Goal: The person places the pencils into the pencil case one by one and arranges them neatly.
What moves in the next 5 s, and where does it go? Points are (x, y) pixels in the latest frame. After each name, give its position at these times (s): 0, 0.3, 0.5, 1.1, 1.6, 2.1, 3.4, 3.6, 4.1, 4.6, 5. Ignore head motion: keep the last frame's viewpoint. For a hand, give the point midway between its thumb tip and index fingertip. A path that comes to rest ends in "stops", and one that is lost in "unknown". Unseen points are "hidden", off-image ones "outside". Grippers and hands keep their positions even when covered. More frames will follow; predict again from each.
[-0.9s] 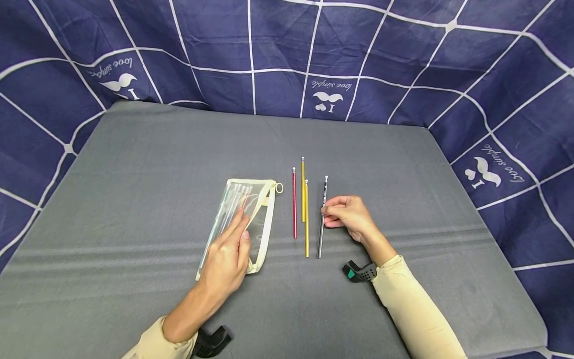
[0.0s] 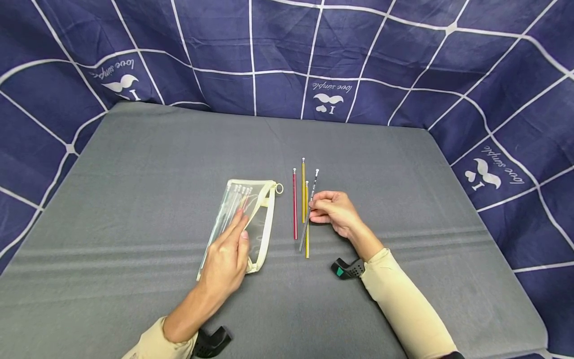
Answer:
black pencil: (309, 210) (300, 208) (294, 208) (276, 212) (267, 221) (262, 224) hidden hidden hidden hidden hidden
right hand: (309, 205) (301, 203) (295, 203) (276, 211) (266, 218) (260, 222) (252, 221) (253, 221) (256, 222) (260, 222) (266, 221)

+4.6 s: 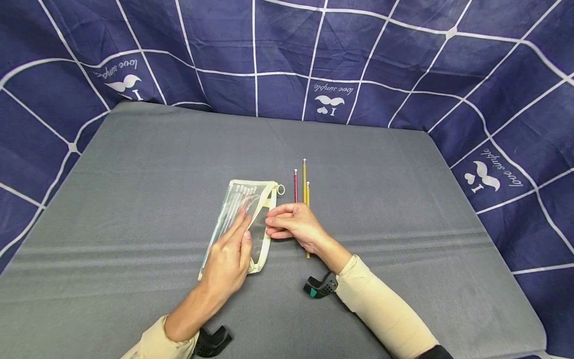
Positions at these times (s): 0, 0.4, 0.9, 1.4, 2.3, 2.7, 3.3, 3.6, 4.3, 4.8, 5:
yellow pencil: (308, 220) (308, 220) (308, 220) (308, 220) (308, 220) (308, 220) (316, 225) (318, 227) (320, 226) (321, 222) (319, 217)
right hand: (262, 222) (267, 221) (278, 220) (297, 218) (307, 215) (306, 218) (312, 223) (315, 225) (318, 224) (317, 221) (317, 216)

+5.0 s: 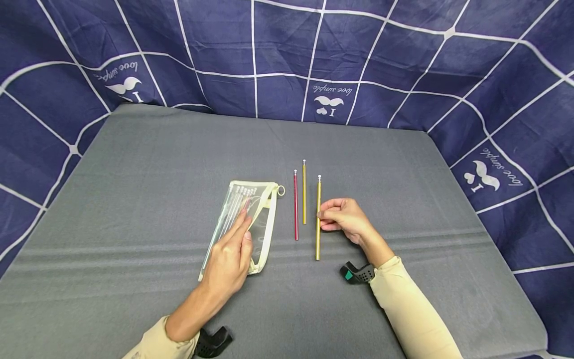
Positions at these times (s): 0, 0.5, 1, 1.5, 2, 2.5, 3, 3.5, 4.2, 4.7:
yellow pencil: (318, 217) (311, 212) (298, 210) (285, 210) (274, 215) (265, 222) (264, 225) (263, 225) (261, 224) (258, 224)
right hand: (317, 216) (310, 211) (296, 207) (284, 208) (272, 213) (263, 224) (261, 225) (259, 226) (257, 228) (255, 227)

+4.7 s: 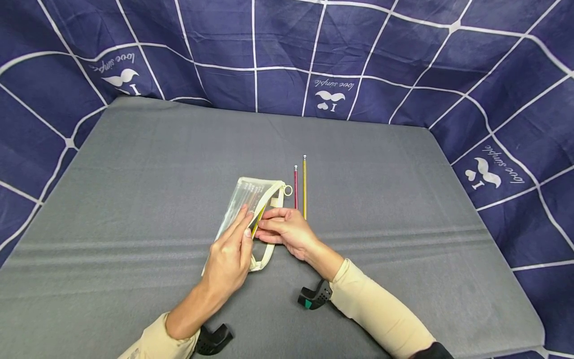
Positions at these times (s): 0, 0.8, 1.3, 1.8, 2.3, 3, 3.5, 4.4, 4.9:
right hand: (255, 224) (255, 222) (263, 218) (278, 207) (300, 193) (302, 186) (302, 190) (306, 196) (306, 196)

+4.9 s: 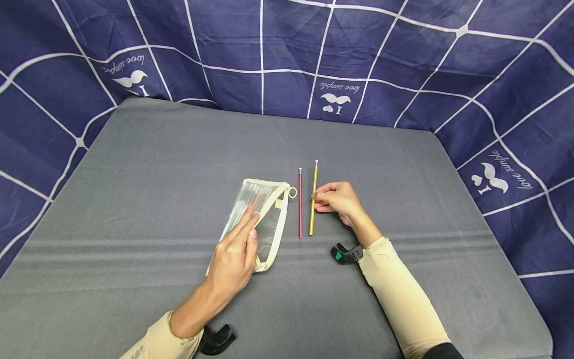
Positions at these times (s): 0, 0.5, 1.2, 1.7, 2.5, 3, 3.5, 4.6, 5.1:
yellow pencil: (314, 197) (314, 201) (308, 203) (299, 206) (276, 220) (271, 224) (269, 223) (259, 224) (259, 224)
right hand: (311, 198) (311, 201) (306, 203) (297, 208) (274, 224) (266, 229) (263, 230) (264, 227) (276, 222)

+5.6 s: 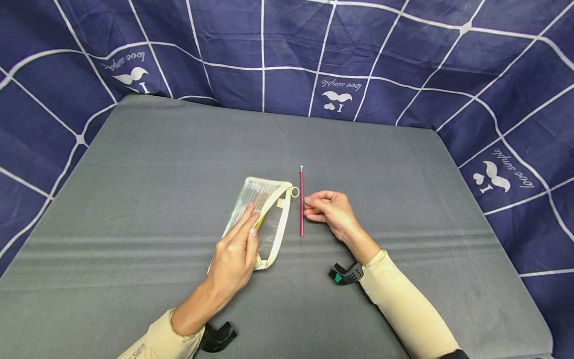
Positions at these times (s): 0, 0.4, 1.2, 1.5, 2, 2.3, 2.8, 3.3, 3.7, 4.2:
red pencil: (301, 200) (301, 200) (303, 203) (307, 206) (311, 206) (312, 205) (301, 207) (282, 219) (277, 219) (266, 217)
right hand: (302, 202) (303, 198) (299, 196) (302, 200) (308, 200) (311, 199) (302, 204) (282, 218) (270, 225) (261, 224)

